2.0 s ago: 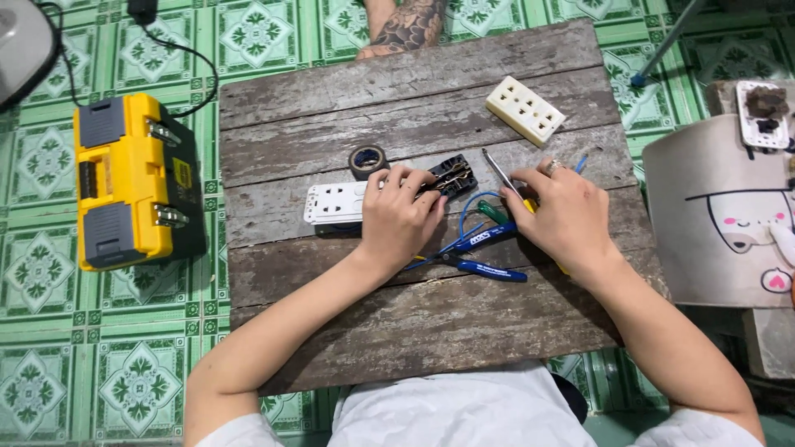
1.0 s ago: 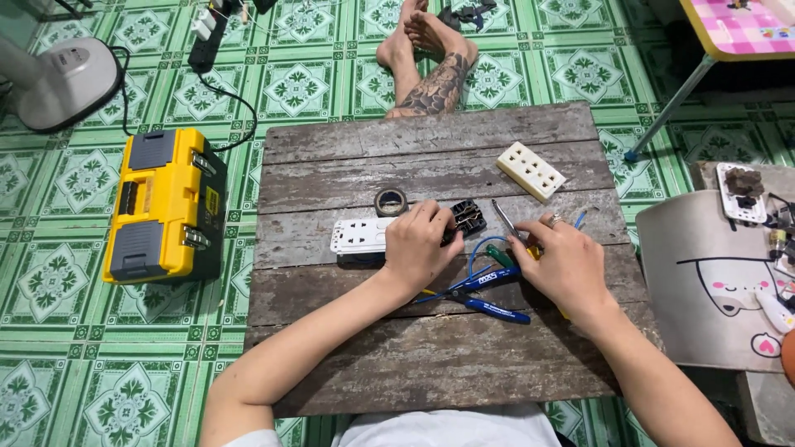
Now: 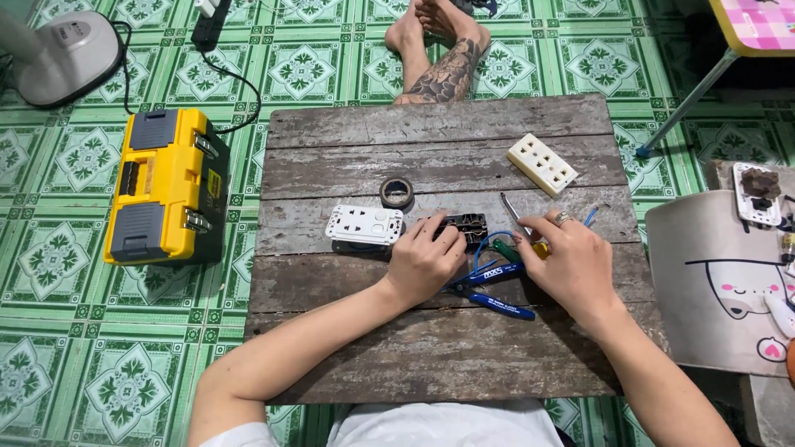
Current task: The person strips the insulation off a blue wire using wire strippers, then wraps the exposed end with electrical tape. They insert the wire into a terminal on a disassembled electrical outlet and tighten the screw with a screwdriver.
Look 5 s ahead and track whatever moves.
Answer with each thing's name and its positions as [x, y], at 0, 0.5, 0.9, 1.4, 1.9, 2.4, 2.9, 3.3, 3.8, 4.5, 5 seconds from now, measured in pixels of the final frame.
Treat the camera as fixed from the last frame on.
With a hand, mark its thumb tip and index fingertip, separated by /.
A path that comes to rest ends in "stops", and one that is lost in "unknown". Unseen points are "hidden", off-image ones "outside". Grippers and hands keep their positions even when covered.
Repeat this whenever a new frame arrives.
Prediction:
black outlet base with brass terminals: [457, 228] [454, 231] [456, 235] [448, 245] [451, 246] [450, 249] [449, 250] [450, 248] [456, 254] [462, 248] [463, 247]
blue wire: [493, 235] [493, 235] [493, 235] [563, 263] [563, 263] [555, 260] [554, 250] [552, 256] [553, 255] [559, 252] [560, 252]
left hand: [459, 239]/[459, 235] [452, 240]/[460, 235] [447, 238]/[448, 228] [448, 246]/[438, 228] [451, 248]/[442, 234] [451, 252]/[447, 225] [448, 249]/[442, 235] [451, 251]/[444, 243] [456, 255]/[449, 253] [458, 255]/[458, 256] [458, 252]/[456, 254]
right hand: [521, 237]/[524, 225] [522, 231]/[519, 221] [486, 252]/[476, 237] [476, 241]/[465, 236] [462, 247]/[464, 251] [464, 245]/[465, 244] [468, 244]/[466, 246] [463, 250]/[463, 252] [465, 264]/[468, 261] [466, 269]/[476, 263] [469, 269]/[474, 259]

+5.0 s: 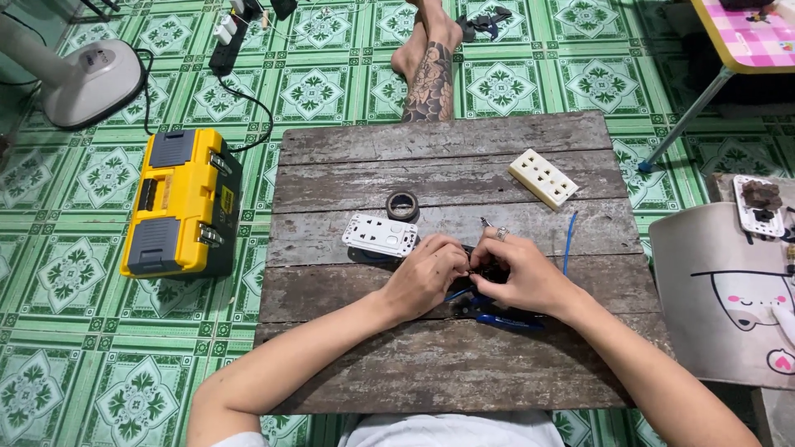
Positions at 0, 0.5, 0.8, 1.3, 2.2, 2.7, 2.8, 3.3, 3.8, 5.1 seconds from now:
blue wire: [565, 264] [571, 266] [568, 267] [569, 268] [563, 266] [567, 267] [567, 267] [565, 261] [550, 247] [561, 268]
right hand: [476, 281]/[481, 271] [479, 273]/[479, 271] [474, 273]/[480, 269] [474, 267]/[481, 270] [477, 262]/[477, 257] [478, 255]/[475, 258] [478, 258]/[474, 261] stops

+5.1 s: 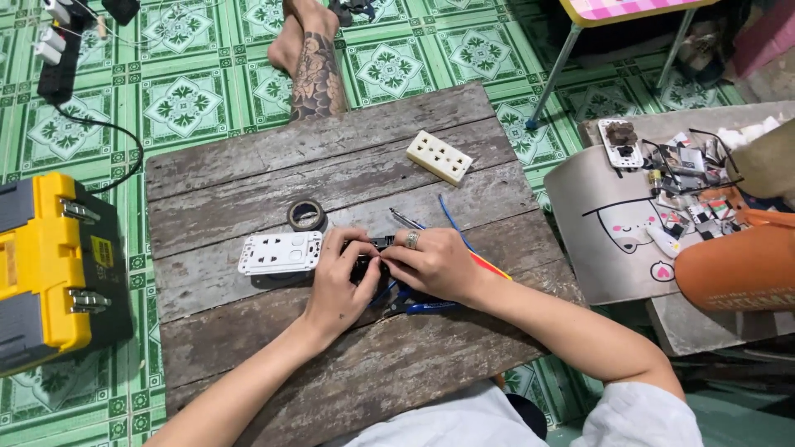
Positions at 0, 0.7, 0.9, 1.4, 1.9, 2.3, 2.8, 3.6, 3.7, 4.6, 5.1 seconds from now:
screwdriver with red and yellow handle: [457, 248] [457, 248] [457, 248] [457, 248] [457, 248] [457, 248] [457, 248] [450, 239] [449, 239] [446, 244] [446, 260]
blue wire: [463, 238] [470, 234] [470, 234] [484, 229] [481, 230] [468, 238] [463, 242] [456, 218] stops
left hand: [378, 256]/[376, 257] [373, 259]/[381, 230] [375, 262]/[384, 231] [375, 259]/[381, 263] [373, 258]/[380, 261] [365, 260]/[366, 227] [367, 256]/[365, 232] [370, 259]/[365, 235] [369, 259]/[367, 236] [366, 245]/[356, 215] [365, 245]/[372, 234]
right hand: [385, 252]/[389, 257] [385, 259]/[393, 260] [389, 264]/[390, 254] [391, 266]/[391, 255] [390, 268]/[388, 254] [396, 259]/[390, 243] [392, 252]/[382, 242] [421, 239]/[425, 226] [427, 238]/[431, 224] [428, 233]/[418, 226] [416, 257]/[407, 252]

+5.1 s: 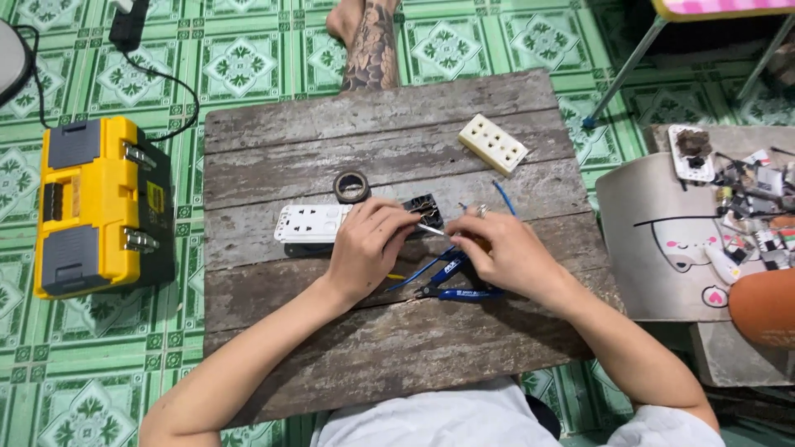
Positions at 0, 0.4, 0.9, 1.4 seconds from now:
screwdriver with red and yellow handle: [484, 248] [488, 246] [484, 250] [482, 282]
left hand: [412, 221]/[421, 211] [415, 226]/[424, 224] [410, 224]/[408, 207] [405, 217]/[404, 210]

